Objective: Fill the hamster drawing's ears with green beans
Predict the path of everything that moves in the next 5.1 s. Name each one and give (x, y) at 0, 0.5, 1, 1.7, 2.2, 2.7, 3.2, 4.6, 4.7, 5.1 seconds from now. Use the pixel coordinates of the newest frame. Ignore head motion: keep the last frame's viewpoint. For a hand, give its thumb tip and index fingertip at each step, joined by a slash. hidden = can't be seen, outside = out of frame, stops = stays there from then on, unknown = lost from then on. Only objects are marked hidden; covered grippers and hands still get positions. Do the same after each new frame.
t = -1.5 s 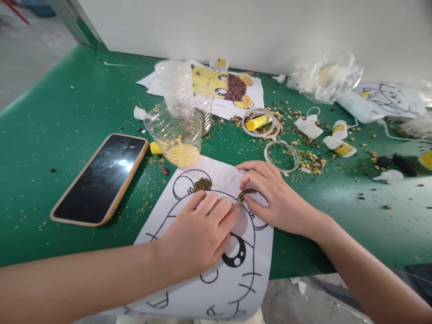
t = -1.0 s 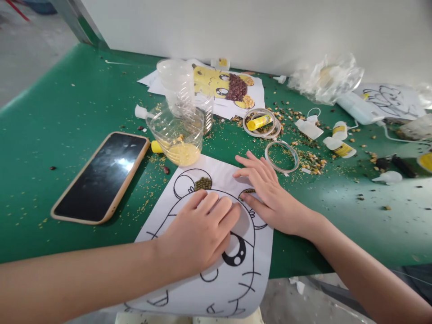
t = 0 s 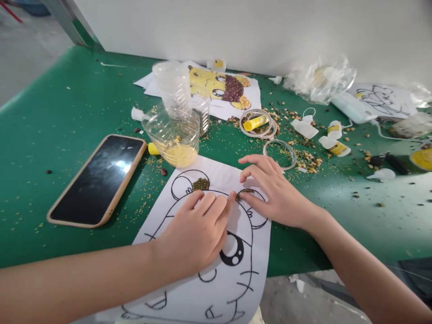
left hand: (226, 225)/(236, 197) (227, 226)/(241, 198) (229, 227)/(247, 201) (226, 223)/(246, 198) (226, 225)/(247, 201) (227, 227)/(247, 204) (229, 230)/(243, 205) (228, 225)/(243, 197) stops
right hand: (245, 192)/(243, 185) (248, 185)/(242, 177) (256, 170)/(251, 164) (328, 137)/(327, 140) (312, 142)/(312, 147) (287, 147)/(285, 150) (247, 192)/(248, 196) (253, 181)/(250, 182) stops

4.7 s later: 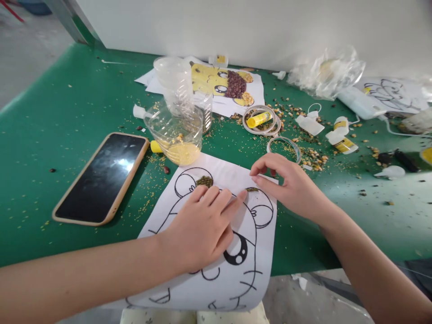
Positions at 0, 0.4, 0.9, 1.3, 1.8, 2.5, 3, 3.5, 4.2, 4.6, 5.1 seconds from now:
right hand: (257, 177)/(253, 178) (256, 176)/(253, 178) (337, 140)/(334, 135) (324, 143)/(316, 141) (320, 143)/(313, 142) (263, 177)/(260, 173) (258, 193)/(248, 190) (254, 192)/(243, 188) (257, 186)/(246, 177) (255, 191)/(242, 182) (257, 184)/(243, 176)

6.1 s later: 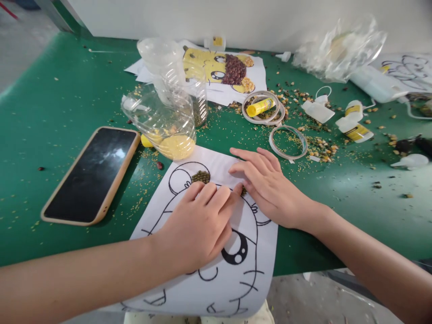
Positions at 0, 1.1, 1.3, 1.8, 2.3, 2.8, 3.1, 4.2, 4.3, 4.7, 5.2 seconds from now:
right hand: (250, 181)/(232, 175) (247, 187)/(224, 178) (257, 175)/(233, 168) (256, 177)/(234, 169) (255, 176)/(237, 173) (254, 177)/(235, 179) (250, 183)/(231, 182) (253, 180)/(241, 181) (252, 185)/(246, 188) (253, 193)/(249, 195) (253, 193)/(254, 200)

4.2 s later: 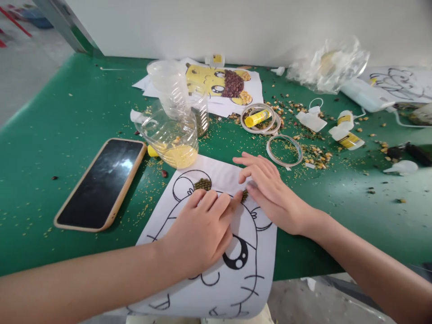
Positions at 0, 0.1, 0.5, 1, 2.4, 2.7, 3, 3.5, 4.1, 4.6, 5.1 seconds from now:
right hand: (253, 187)/(241, 188) (251, 192)/(246, 194) (253, 199)/(249, 201) (253, 199)/(253, 206) (323, 142)/(313, 136) (319, 138)/(314, 137) (317, 136)/(320, 140) (253, 188)/(254, 194) (257, 184)/(259, 188) (255, 191)/(252, 192) (256, 188)/(245, 192)

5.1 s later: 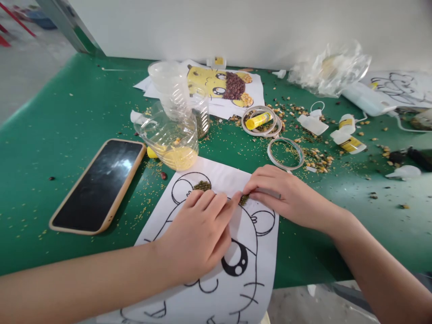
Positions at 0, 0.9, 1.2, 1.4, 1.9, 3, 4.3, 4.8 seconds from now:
smartphone with tan case: (99, 186) (99, 186) (99, 186) (99, 186) (99, 186) (102, 169) (80, 183) (91, 194)
left hand: (229, 226)/(242, 197) (230, 225)/(242, 198) (232, 228)/(243, 200) (232, 228)/(243, 199) (231, 228)/(241, 199) (111, 175)/(84, 154) (97, 202)/(23, 155) (76, 170)/(88, 164)
right hand: (256, 192)/(246, 196) (251, 194)/(246, 197) (251, 193)/(246, 200) (252, 192)/(248, 198) (248, 194)/(245, 200) (241, 184)/(239, 188) (238, 184)/(239, 181) (237, 184)/(239, 182)

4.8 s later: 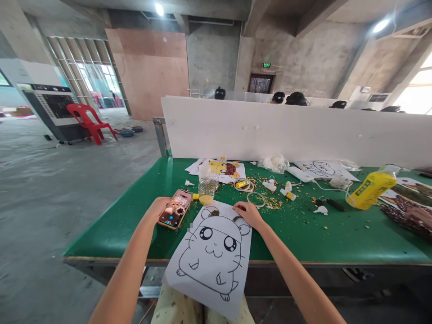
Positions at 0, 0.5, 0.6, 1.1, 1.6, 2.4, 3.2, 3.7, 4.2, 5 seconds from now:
smartphone with tan case: (175, 210) (183, 203) (210, 210) (222, 213) (169, 219) (168, 215) (174, 207) (167, 215) stops
left hand: (178, 198)/(176, 198) (177, 201)/(179, 195) (198, 205)/(200, 198) (211, 208)/(212, 200) (166, 207)/(164, 206) (168, 202)/(165, 201) (181, 209)/(167, 194) (237, 260)/(243, 242) (242, 212)/(240, 206) (238, 207)/(237, 214)
right hand: (233, 208)/(234, 210) (234, 208)/(234, 212) (234, 208)/(234, 212) (235, 208)/(233, 211) (235, 208)/(234, 212) (235, 208)/(235, 212) (237, 206)/(236, 204) (262, 192)/(263, 190) (260, 179)/(262, 178) (252, 172)/(254, 170)

